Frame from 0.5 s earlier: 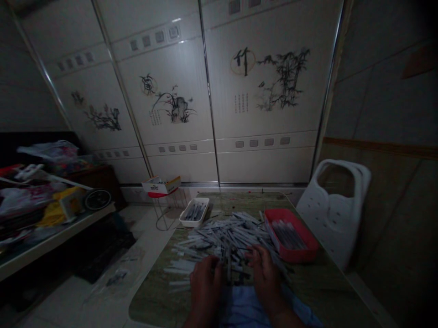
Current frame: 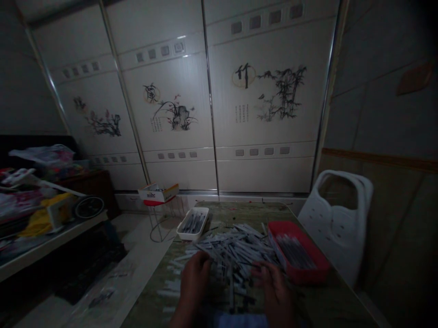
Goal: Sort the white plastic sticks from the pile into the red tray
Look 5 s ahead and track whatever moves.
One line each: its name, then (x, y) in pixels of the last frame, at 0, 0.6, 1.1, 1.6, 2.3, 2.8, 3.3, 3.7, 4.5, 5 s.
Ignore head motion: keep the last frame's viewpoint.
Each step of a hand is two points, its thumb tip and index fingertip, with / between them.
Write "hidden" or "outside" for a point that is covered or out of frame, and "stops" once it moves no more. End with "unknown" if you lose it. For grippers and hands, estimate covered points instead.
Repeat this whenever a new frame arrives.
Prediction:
thin black pen refill: (260, 264) (248, 241) (249, 251) (253, 253) (251, 252) (250, 252) (251, 252) (253, 248) (256, 245) (255, 241)
left hand: (207, 262)/(210, 259) (209, 262)/(213, 259) (227, 272)/(232, 272) (228, 267)/(233, 264) (211, 260)/(214, 252) (228, 267)/(238, 251) (232, 264)/(238, 263) (249, 278)/(244, 254) (239, 261)/(242, 252) (207, 238)/(216, 241)
right hand: (264, 269)/(258, 265) (261, 232)/(258, 237) (262, 238)/(260, 249) (263, 239)/(262, 248) (260, 242)/(260, 250) (260, 243)/(258, 250) (260, 242)/(259, 250) (263, 241)/(261, 245) (267, 240)/(263, 244) (268, 237)/(264, 242)

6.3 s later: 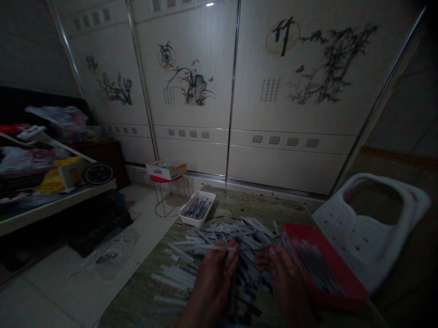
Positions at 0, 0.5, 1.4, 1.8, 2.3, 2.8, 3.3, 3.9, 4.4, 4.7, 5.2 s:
white plastic pen barrel: (222, 248) (230, 251) (228, 252) (218, 247) (219, 248) (226, 250) (231, 254) (232, 256) (233, 257) stops
left hand: (228, 249)/(223, 248) (231, 252)/(226, 253) (231, 253)/(226, 252) (219, 250)/(215, 248) (220, 250)/(217, 249) (228, 253)/(223, 252) (232, 253)/(230, 255) (237, 255)/(231, 256) (239, 256)/(233, 257) (239, 256)/(233, 256) (239, 256)/(237, 257)
right hand: (272, 249)/(263, 248) (261, 254)/(253, 253) (250, 264)/(242, 256) (266, 291)/(261, 290) (260, 301)/(256, 303) (252, 271)/(247, 263) (250, 260)/(249, 261) (249, 261)/(247, 261) (248, 261)/(246, 262) (246, 261)/(245, 264) (253, 257)/(250, 275)

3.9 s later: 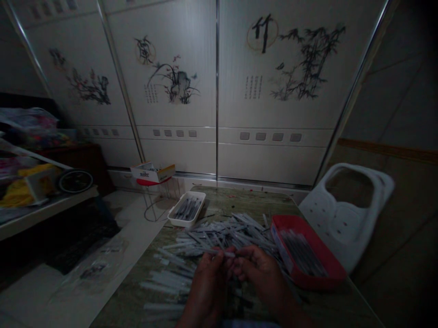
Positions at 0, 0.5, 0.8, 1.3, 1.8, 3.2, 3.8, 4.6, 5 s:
white plastic pen barrel: (222, 254) (222, 254) (223, 255) (225, 255) (228, 256) (231, 256) (228, 255) (231, 255) (233, 256)
right hand: (237, 256)/(236, 257) (237, 257)/(235, 258) (235, 257)/(235, 260) (241, 252)/(240, 270) (243, 252)/(240, 270) (241, 254)/(243, 271) (241, 255)/(241, 271) (245, 251)/(248, 273) (246, 252)/(245, 273)

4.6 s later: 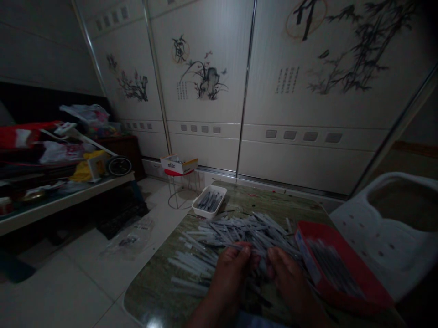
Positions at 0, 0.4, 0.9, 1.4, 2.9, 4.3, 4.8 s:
white plastic pen barrel: (255, 251) (256, 252) (255, 251) (264, 250) (257, 249) (243, 253) (243, 253)
left hand: (250, 247)/(250, 248) (248, 247)/(249, 247) (247, 246)/(249, 245) (214, 238)/(214, 237) (196, 226)/(199, 229) (230, 238)/(232, 239) (232, 239)/(235, 239)
right hand: (270, 249)/(271, 271) (270, 250)/(267, 271) (272, 247)/(266, 266) (279, 248)/(274, 262) (271, 250)/(270, 264) (253, 266)/(245, 260) (254, 266)/(246, 262)

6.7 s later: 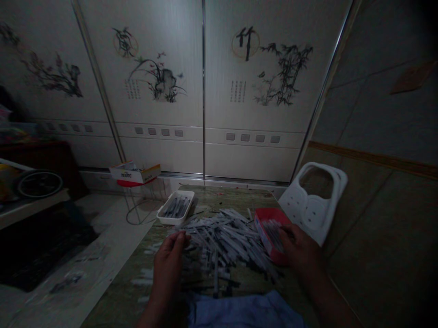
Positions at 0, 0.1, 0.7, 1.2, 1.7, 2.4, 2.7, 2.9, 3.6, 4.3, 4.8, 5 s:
white plastic pen barrel: hidden hidden hidden hidden hidden (184, 240) (185, 241) (185, 241) (207, 251) (201, 246) (206, 248) (207, 249)
thin black pen refill: hidden hidden hidden hidden hidden (226, 280) (227, 280) (227, 276) (229, 254) hidden hidden hidden
left hand: (185, 234)/(186, 234) (185, 234)/(186, 235) (201, 247)/(202, 251) (215, 269)/(213, 274) (211, 277)/(209, 279) (191, 242)/(191, 246) (189, 242)/(188, 246) (191, 242)/(191, 247) (210, 252)/(206, 252) (206, 247)/(202, 248) (210, 249)/(207, 249) (212, 251)/(208, 250)
right hand: (281, 231)/(278, 230) (261, 243)/(258, 244) (230, 262)/(230, 264) (243, 257)/(244, 265) (249, 260)/(249, 267) (236, 285)/(238, 294) (237, 285)/(238, 294) (236, 283)/(238, 291) (236, 255)/(236, 266) (241, 288)/(237, 287) (240, 278)/(238, 279) (237, 265)/(233, 263)

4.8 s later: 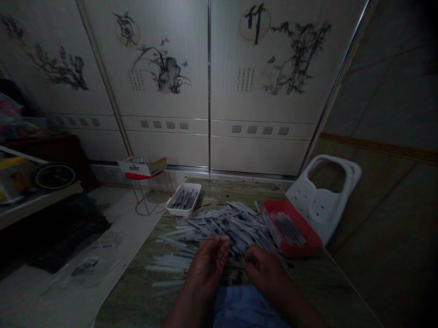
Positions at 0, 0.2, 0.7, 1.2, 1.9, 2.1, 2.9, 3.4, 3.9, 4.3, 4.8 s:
white plastic pen barrel: (216, 238) (217, 239) (219, 240) (219, 241) (220, 241) (220, 241) (221, 241) (224, 243) stops
small dark pen tip: hidden (244, 249) (239, 243) (237, 242) (237, 242) (236, 242) (236, 243) hidden hidden hidden hidden
left hand: (221, 239)/(217, 239) (222, 241)/(218, 240) (224, 242)/(220, 240) (225, 242)/(221, 241) (225, 243)/(222, 242) (225, 243)/(222, 242) (227, 243)/(223, 243) (233, 245)/(226, 244) stops
right hand: (250, 267)/(249, 268) (248, 255)/(244, 253) (241, 244)/(240, 244) (239, 243)/(238, 243) (239, 244)/(239, 243) (240, 244)/(238, 243) (239, 244)/(237, 245) (243, 239)/(241, 255) (244, 241)/(244, 255) (242, 244)/(243, 256) (244, 243)/(245, 262)

